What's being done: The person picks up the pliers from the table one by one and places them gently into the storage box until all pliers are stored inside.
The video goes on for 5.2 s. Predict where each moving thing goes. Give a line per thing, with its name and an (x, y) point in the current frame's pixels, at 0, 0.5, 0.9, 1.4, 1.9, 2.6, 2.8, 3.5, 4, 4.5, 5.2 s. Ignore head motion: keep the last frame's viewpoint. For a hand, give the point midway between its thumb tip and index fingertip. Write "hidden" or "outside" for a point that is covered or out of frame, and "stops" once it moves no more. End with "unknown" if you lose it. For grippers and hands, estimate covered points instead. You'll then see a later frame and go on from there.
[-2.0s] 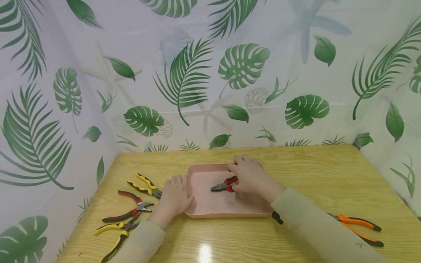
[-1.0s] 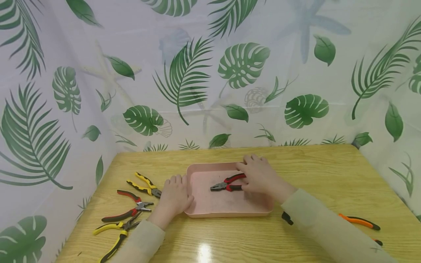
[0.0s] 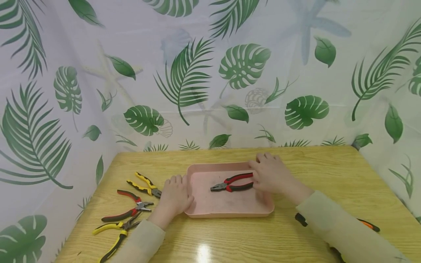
right hand: (255, 169) (262, 170) (267, 169) (276, 170) (283, 171) (292, 172) (294, 173) (302, 178) (307, 183) (311, 187) (318, 193)

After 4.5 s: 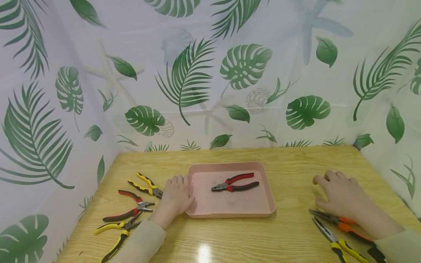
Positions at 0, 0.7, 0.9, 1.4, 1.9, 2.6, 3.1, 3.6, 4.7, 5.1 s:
right hand: (312, 187) (319, 193) (322, 195) (328, 199) (332, 202) (335, 209) (341, 212) (339, 213) (339, 219) (339, 219)

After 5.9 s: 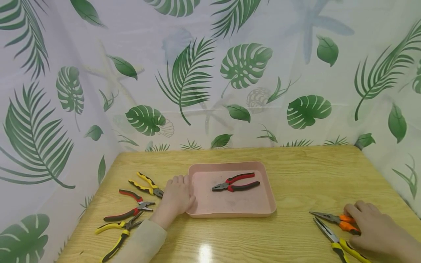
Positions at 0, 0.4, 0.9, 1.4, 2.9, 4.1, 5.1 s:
orange and black long-nose pliers: (343, 222) (345, 218) (345, 213) (343, 206) (325, 193) (306, 188) (296, 188)
right hand: (342, 219) (344, 215) (344, 208) (342, 202) (323, 191) (306, 184) (298, 183)

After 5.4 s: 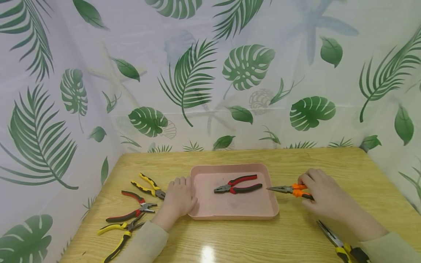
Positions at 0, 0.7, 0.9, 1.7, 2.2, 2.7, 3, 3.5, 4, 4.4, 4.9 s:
orange and black long-nose pliers: (297, 191) (287, 187) (285, 187) (274, 188) (269, 188) (264, 189) (260, 189) (256, 190) (251, 191) (248, 192) (244, 194)
right hand: (300, 186) (292, 184) (290, 183) (278, 184) (274, 185) (269, 185) (266, 185) (263, 186) (258, 187) (255, 188) (251, 189)

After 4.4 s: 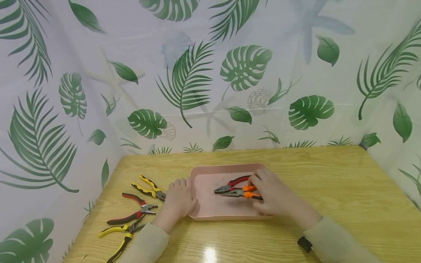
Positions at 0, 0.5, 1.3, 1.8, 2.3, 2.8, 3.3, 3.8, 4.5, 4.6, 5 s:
orange and black long-nose pliers: (248, 192) (244, 194) (242, 203) stops
right hand: (255, 188) (251, 189) (247, 188) (247, 189) (250, 190) (253, 188) (259, 189) (266, 190) (273, 190) (274, 191) (279, 191)

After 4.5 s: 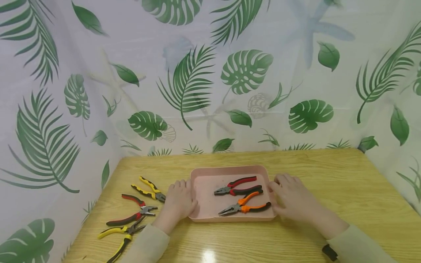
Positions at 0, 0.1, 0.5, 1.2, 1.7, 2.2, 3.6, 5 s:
right hand: (272, 193) (273, 193) (278, 194) (287, 193) (293, 195) (300, 199) (313, 209) (325, 227)

